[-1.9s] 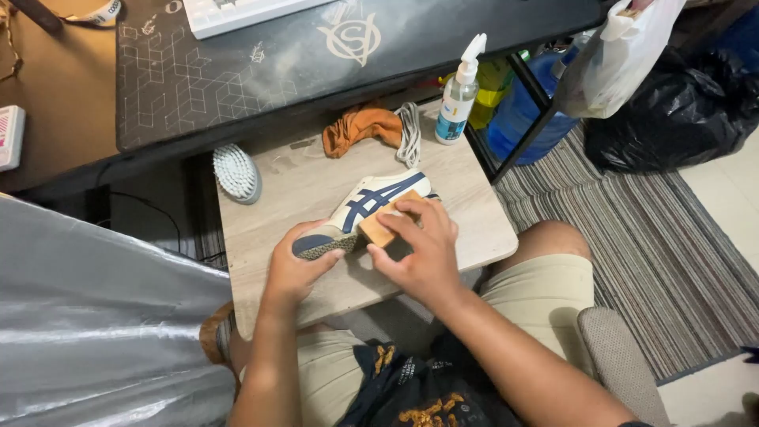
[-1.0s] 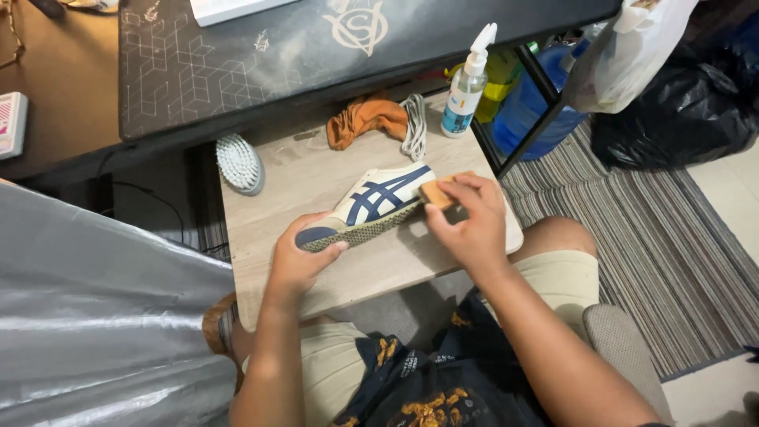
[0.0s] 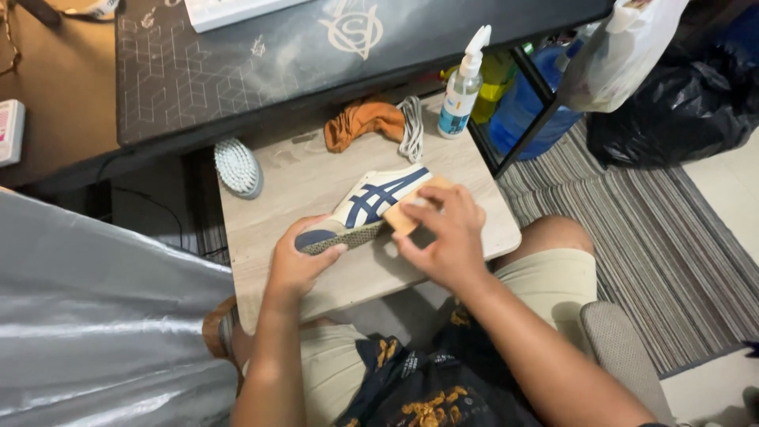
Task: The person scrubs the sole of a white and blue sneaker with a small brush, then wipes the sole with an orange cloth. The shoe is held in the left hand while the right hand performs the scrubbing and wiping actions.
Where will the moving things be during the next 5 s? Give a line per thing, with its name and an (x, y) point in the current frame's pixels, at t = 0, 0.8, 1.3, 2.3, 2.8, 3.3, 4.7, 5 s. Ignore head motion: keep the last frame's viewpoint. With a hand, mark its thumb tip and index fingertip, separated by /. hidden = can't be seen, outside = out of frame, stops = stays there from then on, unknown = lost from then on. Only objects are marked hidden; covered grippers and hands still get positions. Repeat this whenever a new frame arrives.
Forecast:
small wooden brush: (415, 206) (438, 196) (375, 225) (443, 190) (388, 220) (389, 214) (411, 206) (366, 233)
right hand: (397, 237)/(403, 212) (424, 212)/(434, 188) (364, 249)/(369, 215) (418, 213)/(431, 191) (363, 248)/(375, 223) (366, 247)/(375, 219) (382, 230)/(395, 208) (347, 269)/(355, 236)

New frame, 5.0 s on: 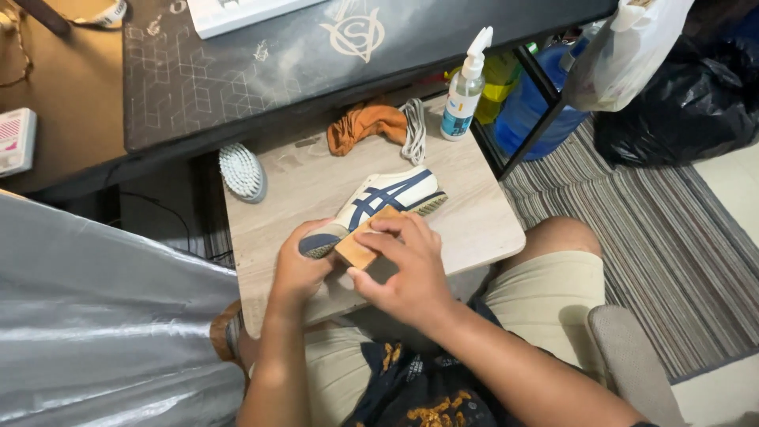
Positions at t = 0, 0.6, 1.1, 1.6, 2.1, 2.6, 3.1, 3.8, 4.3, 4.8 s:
small wooden brush: (369, 237) (431, 203) (442, 195) (387, 224) (417, 206) (462, 185) (393, 218) (397, 213) (454, 185) (428, 198)
right hand: (350, 273)/(358, 240) (410, 230)/(419, 205) (422, 216)/(434, 192) (371, 253)/(379, 225) (398, 234)/(407, 211) (447, 200)/(458, 177) (369, 246)/(380, 223) (380, 242)/(387, 217) (435, 201)/(449, 181) (406, 219)/(419, 198)

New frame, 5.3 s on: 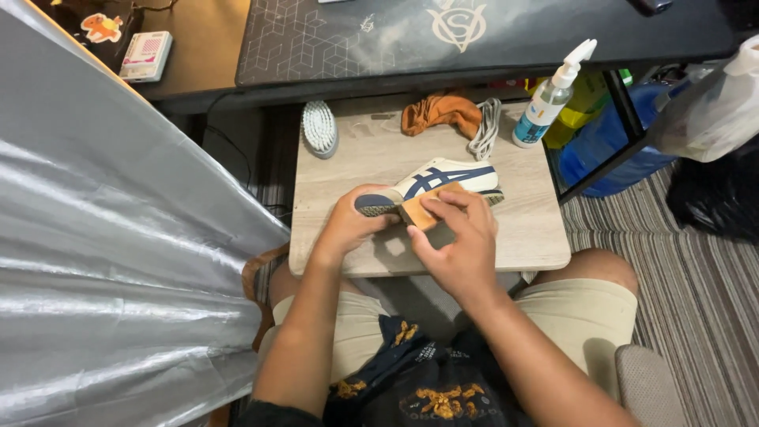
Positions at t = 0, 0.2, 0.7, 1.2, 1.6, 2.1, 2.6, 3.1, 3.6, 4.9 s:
small wooden brush: (432, 205) (459, 199) (530, 190) (468, 199) (430, 211) (475, 196) (515, 189) (454, 203) (448, 203) (460, 202)
right hand: (411, 228)/(426, 203) (431, 221)/(447, 200) (506, 201)/(525, 185) (435, 218)/(454, 200) (407, 234)/(422, 209) (449, 221)/(463, 198) (494, 204)/(514, 185) (425, 224)/(442, 204) (424, 228)/(438, 204) (430, 223)/(450, 202)

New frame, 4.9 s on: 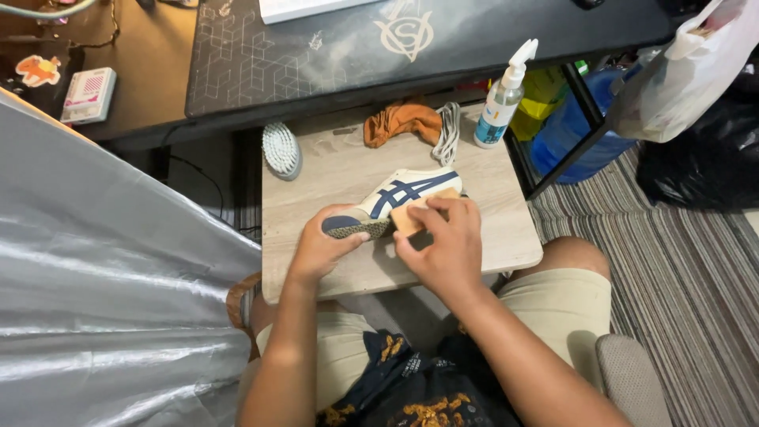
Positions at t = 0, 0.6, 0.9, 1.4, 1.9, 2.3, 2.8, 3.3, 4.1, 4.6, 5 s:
small wooden brush: (423, 211) (437, 207) (408, 217) (451, 203) (474, 195) (413, 219) (432, 208) (499, 193) (410, 215) (455, 202) (495, 195)
right hand: (396, 235)/(413, 212) (411, 229)/(423, 210) (386, 245)/(398, 219) (429, 229)/(442, 207) (453, 212)/(469, 193) (392, 245)/(403, 221) (408, 235)/(421, 212) (483, 203)/(499, 184) (389, 239)/(404, 212) (433, 224)/(449, 200) (477, 208)/(496, 188)

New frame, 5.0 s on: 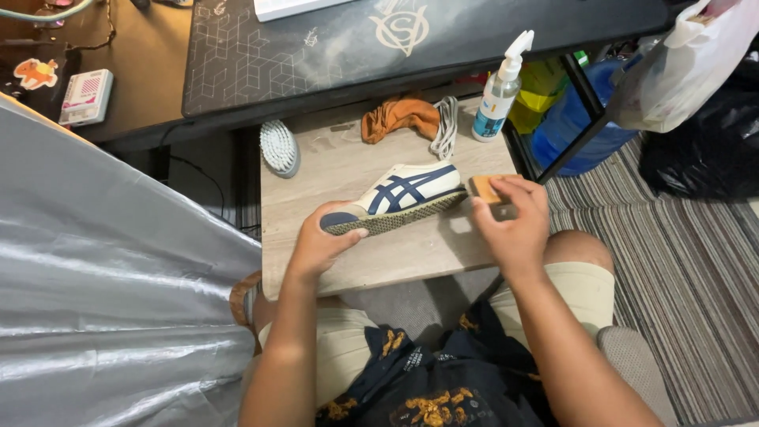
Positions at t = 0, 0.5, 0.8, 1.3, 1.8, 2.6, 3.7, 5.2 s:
small wooden brush: (493, 189) (444, 201) (406, 217) (428, 205) (486, 187) (391, 225) (450, 205) (436, 206)
right hand: (475, 203)/(494, 182) (417, 223)/(431, 203) (389, 244)/(397, 217) (406, 234)/(418, 209) (470, 206)/(488, 181) (379, 260)/(380, 225) (448, 238)/(443, 198) (435, 228)/(436, 202)

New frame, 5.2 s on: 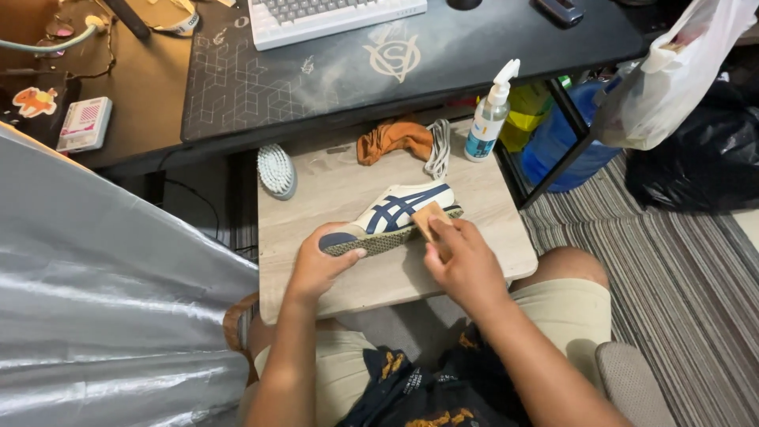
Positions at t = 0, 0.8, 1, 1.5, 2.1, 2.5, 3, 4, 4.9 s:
small wooden brush: (433, 225) (459, 215) (433, 225) (433, 226) (481, 211) (460, 219) (406, 239) (469, 216) (439, 225)
right hand: (432, 247)/(433, 222) (459, 233)/(462, 210) (428, 248)/(429, 224) (428, 248)/(429, 225) (481, 226)/(486, 202) (457, 237)/(461, 213) (405, 257)/(405, 231) (470, 230)/(474, 207) (440, 244)/(440, 220)

